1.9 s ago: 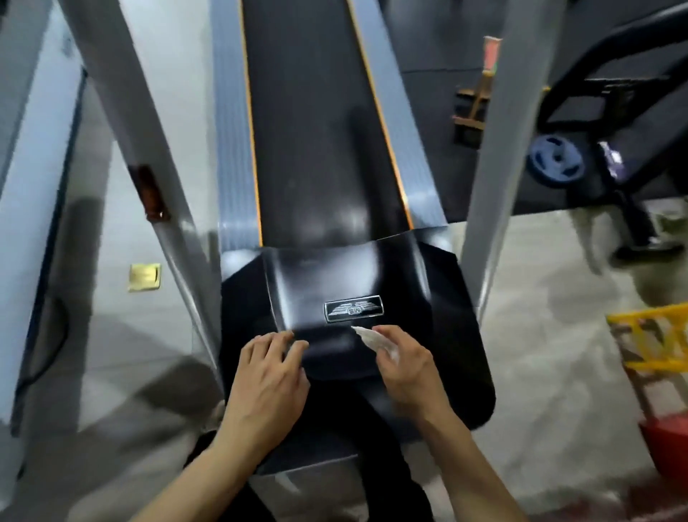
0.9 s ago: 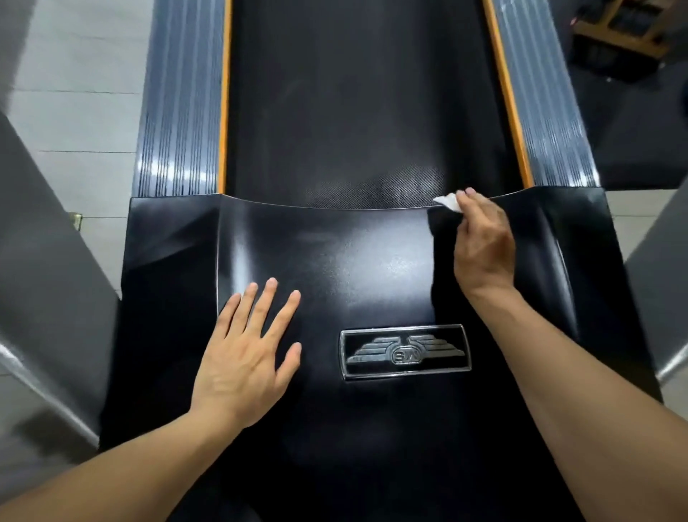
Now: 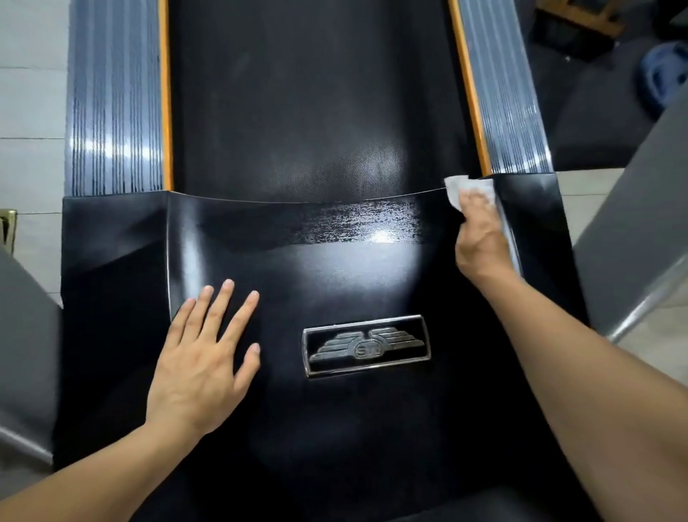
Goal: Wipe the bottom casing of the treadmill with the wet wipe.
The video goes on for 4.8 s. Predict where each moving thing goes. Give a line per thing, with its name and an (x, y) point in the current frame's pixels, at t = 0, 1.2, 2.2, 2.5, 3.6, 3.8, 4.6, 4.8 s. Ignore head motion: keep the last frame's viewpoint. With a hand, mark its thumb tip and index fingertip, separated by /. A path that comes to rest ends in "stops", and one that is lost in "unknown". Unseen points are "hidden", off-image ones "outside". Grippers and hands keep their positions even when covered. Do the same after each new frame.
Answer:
white wet wipe: (469, 192) (248, 259) (186, 197) (171, 304) (231, 355) (283, 354) (367, 427) (267, 473)
left hand: (250, 344)/(244, 295) (247, 340)/(241, 295) (158, 357)/(145, 306) (160, 357)/(151, 309) (184, 404)/(192, 353) (178, 398)/(191, 349) (229, 470)/(248, 410) (233, 466)/(249, 412)
right hand: (468, 226)/(465, 199) (265, 297)/(245, 271) (189, 228)/(179, 206) (202, 351)/(176, 311) (225, 416)/(224, 360) (297, 412)/(288, 359) (356, 484)/(363, 427) outside/(242, 487)

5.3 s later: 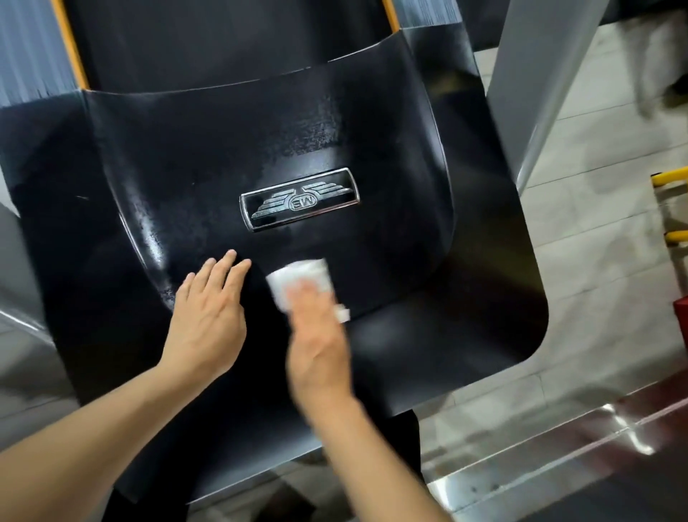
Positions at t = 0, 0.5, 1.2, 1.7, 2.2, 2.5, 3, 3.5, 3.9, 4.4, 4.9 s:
white wet wipe: (301, 283) (410, 195) (385, 151) (344, 135) (331, 168) (243, 208) (374, 154) (342, 122) (398, 45) (390, 47) (380, 212)
left hand: (225, 304)/(239, 265) (207, 289)/(213, 249) (209, 260)/(207, 225) (206, 260)/(207, 226) (217, 254)/(211, 226) (217, 241)/(212, 227) (311, 219)/(307, 183) (313, 194)/(305, 157) (314, 193)/(304, 157) (314, 192)/(303, 156) (305, 202)/(295, 167)
right hand: (305, 323)/(301, 284) (409, 236)/(407, 199) (384, 185)/(382, 154) (353, 170)/(343, 140) (353, 204)/(336, 172) (260, 233)/(240, 210) (386, 189)/(372, 157) (365, 154)/(338, 129) (406, 79)/(396, 44) (408, 81)/(388, 51) (385, 258)/(378, 214)

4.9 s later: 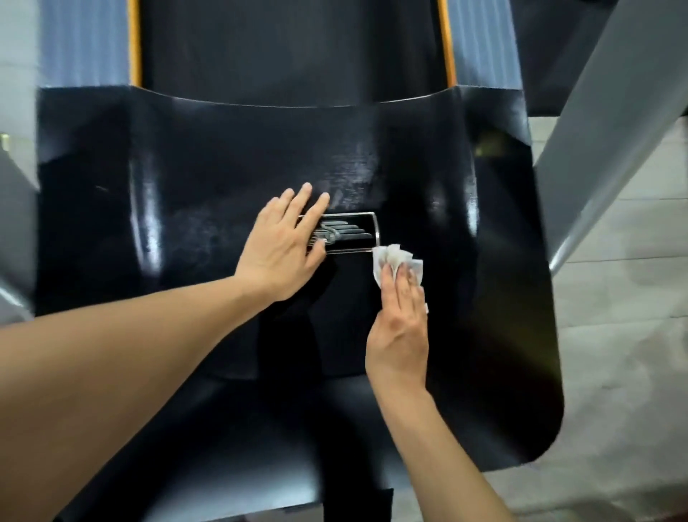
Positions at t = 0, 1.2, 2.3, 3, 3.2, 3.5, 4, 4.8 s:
white wet wipe: (397, 266) (91, 85) (88, 130) (65, 215) (54, 242) (41, 209) (86, 255) (41, 382)
left hand: (319, 240)/(319, 200) (67, 296)/(38, 239) (74, 295)/(52, 243) (52, 309)/(43, 250) (40, 366)/(36, 303) (25, 389)/(31, 320) (1, 393)/(42, 326) outside/(40, 316)
right hand: (391, 316)/(393, 268) (101, 126)/(92, 82) (108, 158)/(94, 124) (64, 255)/(77, 233) (59, 277)/(69, 257) (31, 245)/(49, 215) (81, 301)/(87, 261) (42, 417)/(42, 390)

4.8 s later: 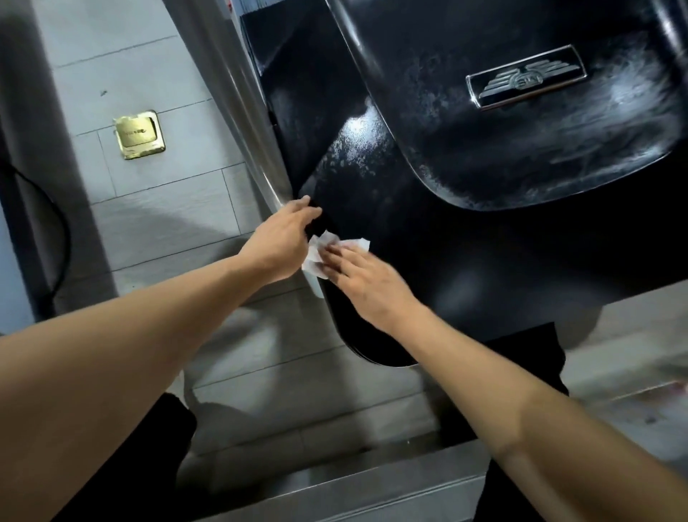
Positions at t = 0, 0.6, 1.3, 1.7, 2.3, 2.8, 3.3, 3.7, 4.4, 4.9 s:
white wet wipe: (331, 253) (313, 186) (474, 197) (421, 229) (422, 343) (336, 313) (416, 221) (432, 321) (473, 316) (522, 324)
left hand: (293, 229)/(316, 201) (267, 219)/(279, 203) (310, 246)/(350, 211) (343, 219)/(390, 180) (344, 233)/(409, 202) (345, 234)/(408, 204) (353, 233)/(398, 193) (354, 239)/(395, 190) (409, 251)/(459, 221) (399, 254)/(457, 214)
right hand: (346, 275)/(328, 262) (333, 215)/(323, 207) (463, 236)/(471, 190) (418, 267)/(418, 230) (382, 360)/(422, 339) (336, 343)/(331, 311) (396, 255)/(404, 221) (401, 345)/(434, 321) (430, 328)/(474, 310) (478, 340)/(523, 325)

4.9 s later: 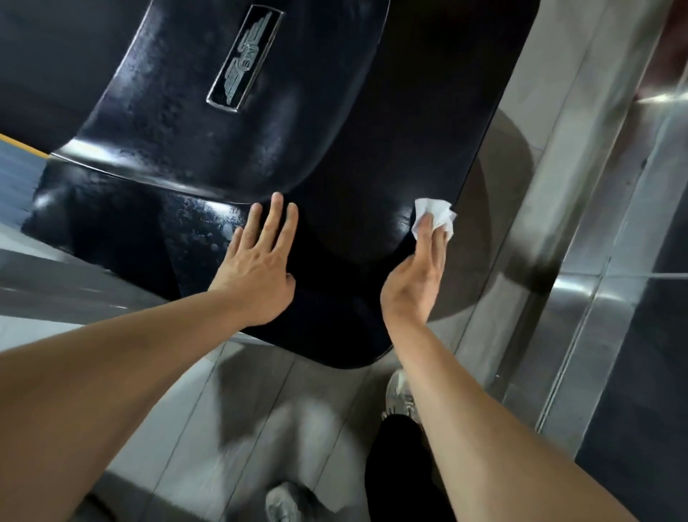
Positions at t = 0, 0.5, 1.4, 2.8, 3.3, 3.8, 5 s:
white wet wipe: (433, 217) (379, 184) (361, 145) (361, 85) (350, 73) (358, 56) (466, 17)
left hand: (286, 270)/(286, 200) (278, 275)/(287, 199) (290, 268)/(290, 195) (313, 188)/(305, 126) (313, 188)/(305, 125) (344, 142)/(330, 77) (382, 67)/(356, 18)
right hand: (420, 262)/(435, 218) (380, 228)/(374, 185) (366, 193)/(360, 148) (383, 130)/(361, 84) (366, 107)/(345, 73) (371, 94)/(357, 60) (461, 62)/(462, 24)

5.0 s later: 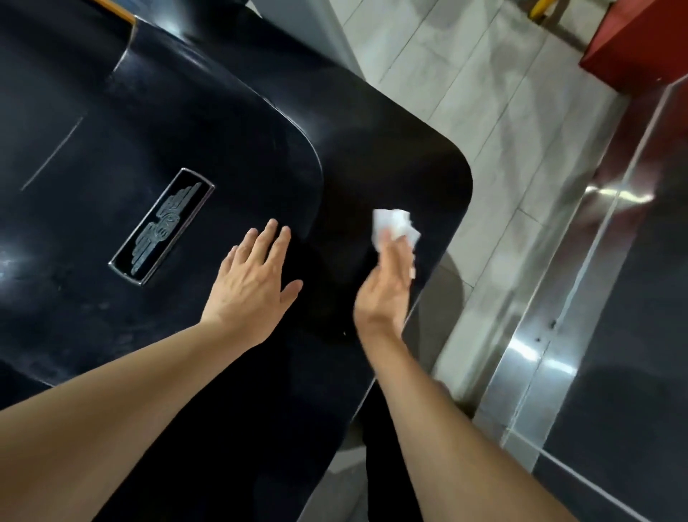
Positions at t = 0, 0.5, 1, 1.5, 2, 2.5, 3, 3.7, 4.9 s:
white wet wipe: (394, 229) (393, 192) (405, 369) (419, 262) (399, 133) (381, 118) (365, 223) (348, 108) (247, 80)
left hand: (301, 278)/(283, 223) (301, 276)/(277, 218) (300, 277)/(280, 220) (300, 276)/(278, 217) (325, 218)/(275, 156) (327, 214)/(271, 150) (328, 213)/(272, 150) (329, 212)/(268, 148) (236, 133)/(181, 101)
right hand: (386, 267)/(390, 234) (395, 236)/(388, 198) (386, 404)/(403, 363) (409, 303)/(417, 264) (405, 169)/(394, 127) (397, 151)/(376, 122) (381, 257)/(364, 219) (374, 132)/(349, 116) (286, 102)/(251, 89)

